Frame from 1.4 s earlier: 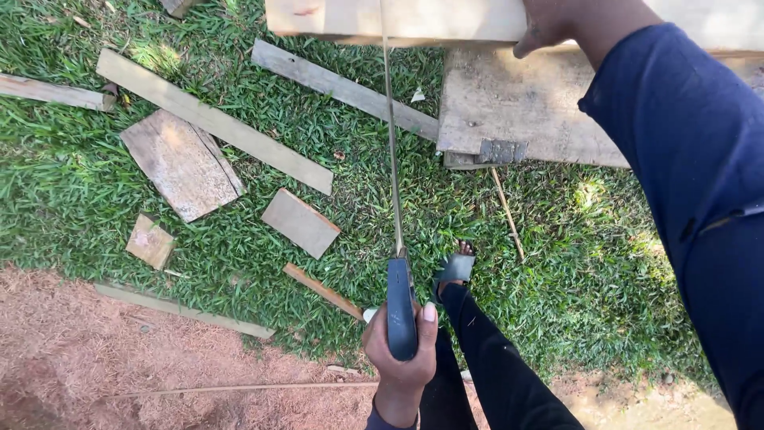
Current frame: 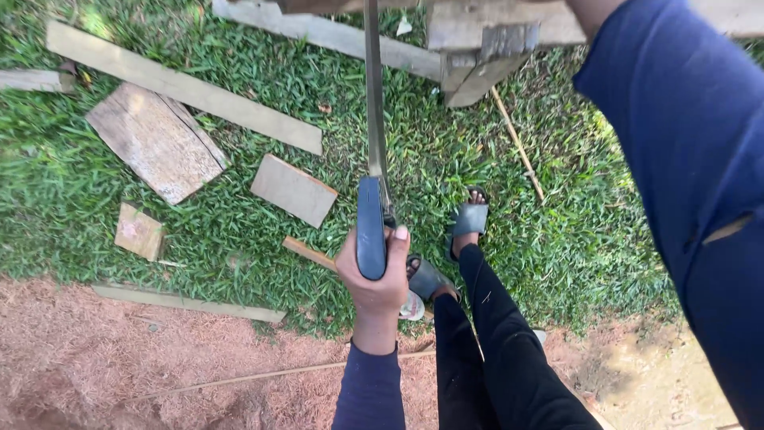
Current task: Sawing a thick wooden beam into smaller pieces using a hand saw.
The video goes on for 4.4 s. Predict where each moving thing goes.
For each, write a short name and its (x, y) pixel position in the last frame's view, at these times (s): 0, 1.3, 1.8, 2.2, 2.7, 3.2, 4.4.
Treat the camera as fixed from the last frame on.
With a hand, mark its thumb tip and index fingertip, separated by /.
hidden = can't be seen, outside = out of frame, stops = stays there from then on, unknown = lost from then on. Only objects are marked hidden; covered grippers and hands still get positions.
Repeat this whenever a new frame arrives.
hand saw with dark blue handle: (376, 143) (356, 117) (353, 90) (360, 99) (367, 109) (372, 122) (385, 222)
left hand: (400, 229)/(389, 237) (385, 198)/(371, 206) (389, 188)/(375, 199) (398, 195)/(385, 205) (401, 211)/(390, 224) (410, 220)/(398, 227) (413, 317)/(404, 309)

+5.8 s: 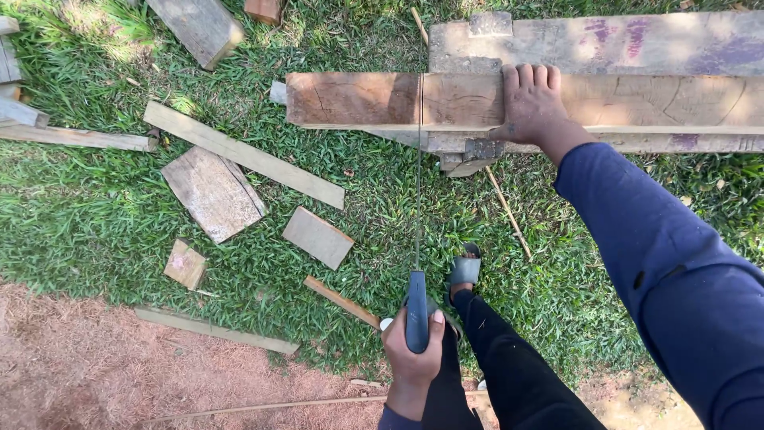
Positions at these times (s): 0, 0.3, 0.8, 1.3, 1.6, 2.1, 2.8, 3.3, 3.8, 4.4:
hand saw with dark blue handle: (419, 227) (424, 226) (429, 221) (426, 241) (424, 197) (424, 193) (428, 202) (432, 237) (414, 196) (419, 199)
thick wooden beam with notched end: (525, 103) (526, 100) (521, 93) (510, 96) (510, 96) (510, 96) (523, 102) (519, 131) (505, 97) (503, 101)
left hand: (439, 313)/(428, 308) (443, 316)/(432, 316) (442, 318)/(417, 279) (440, 344)/(416, 307) (436, 292)/(412, 255) (438, 289)/(415, 252) (445, 296)/(420, 259) (449, 331)/(424, 294) (426, 280)/(405, 247) (426, 297)/(401, 258)
right hand: (486, 139)/(511, 65) (490, 136)/(513, 61) (466, 99)/(492, 53) (428, 80)/(441, 68) (428, 80)/(443, 65) (431, 80)/(443, 71) (487, 143)/(500, 72) (476, 167)/(498, 94) (473, 133)/(489, 56) (437, 132)/(463, 66)

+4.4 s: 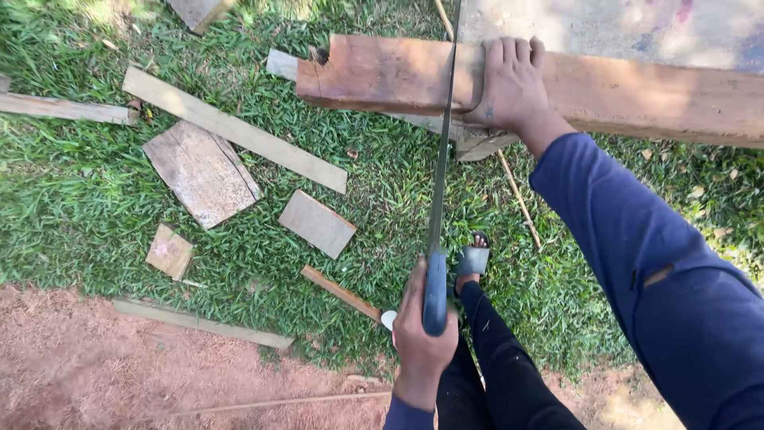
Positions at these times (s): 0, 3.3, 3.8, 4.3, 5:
hand saw with dark blue handle: (439, 197) (430, 185) (431, 133) (430, 123) (435, 90)
thick wooden beam with notched end: (537, 90) (526, 71) stops
left hand: (444, 304)/(419, 262) (441, 279)/(416, 240) (442, 215)/(418, 177) (442, 202)/(419, 168) (440, 175)/(421, 136)
right hand: (456, 119)/(491, 45) (465, 37)/(463, 25) (461, 34)/(469, 37) stops

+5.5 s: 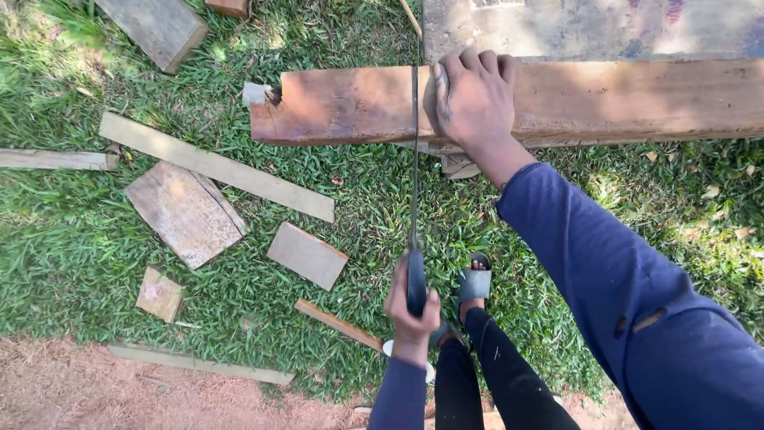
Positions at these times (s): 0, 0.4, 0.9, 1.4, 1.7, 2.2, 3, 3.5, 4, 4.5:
hand saw with dark blue handle: (415, 197) (416, 156) (420, 153) (428, 234) (419, 153) (427, 199) (425, 247) (423, 139) (421, 146) (421, 207)
left hand: (431, 288)/(403, 254) (436, 241)/(407, 205) (437, 235)/(412, 197) (452, 333)/(420, 290) (442, 238)/(412, 203) (458, 297)/(422, 257) (448, 343)/(417, 302) (440, 227)/(415, 186) (441, 223)/(415, 186) (443, 315)/(417, 272)

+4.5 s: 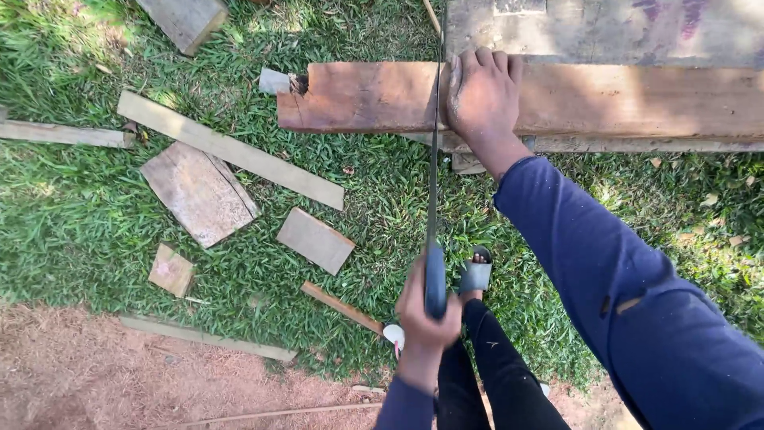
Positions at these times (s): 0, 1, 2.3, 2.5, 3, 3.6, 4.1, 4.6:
hand saw with dark blue handle: (433, 191) (427, 233) (434, 221) (440, 144) (434, 236) (433, 220) (444, 108) (437, 181)
left hand: (447, 295)/(426, 253) (442, 336)/(416, 295) (447, 327)/(421, 285) (449, 241)/(429, 200) (450, 329)/(423, 285) (445, 331)/(420, 285) (467, 185)/(440, 152) (444, 281)/(423, 240)

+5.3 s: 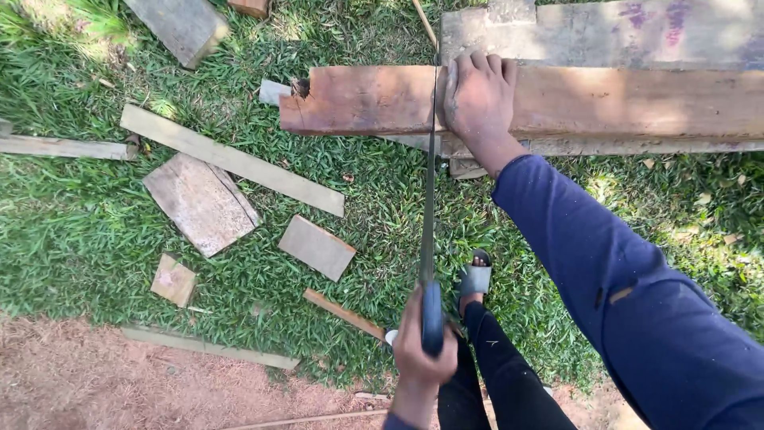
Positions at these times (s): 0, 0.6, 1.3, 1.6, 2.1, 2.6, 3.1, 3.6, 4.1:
hand saw with dark blue handle: (429, 227) (438, 150) (382, 232) (383, 226) (391, 206) (392, 201) (417, 204) (442, 222) (436, 250)
thick wooden beam with notched end: (525, 102) (525, 102) (541, 133) (538, 136) (533, 134) (524, 115) (536, 110) (557, 118) (557, 118)
left hand: (441, 319)/(418, 278) (454, 247)/(422, 202) (410, 336)/(374, 301) (413, 337)/(378, 296) (419, 312)/(385, 276) (418, 295)/(385, 257) (430, 307)/(400, 267) (461, 335)/(430, 296) (454, 362)/(425, 322)
right hand: (451, 69)/(459, 69) (461, 67)/(465, 72) (460, 134)/(462, 115) (447, 125)/(443, 107) (454, 121)/(452, 111) (468, 92)/(476, 88) (461, 77)/(474, 75) (463, 70)/(474, 68) (462, 67)/(470, 69)

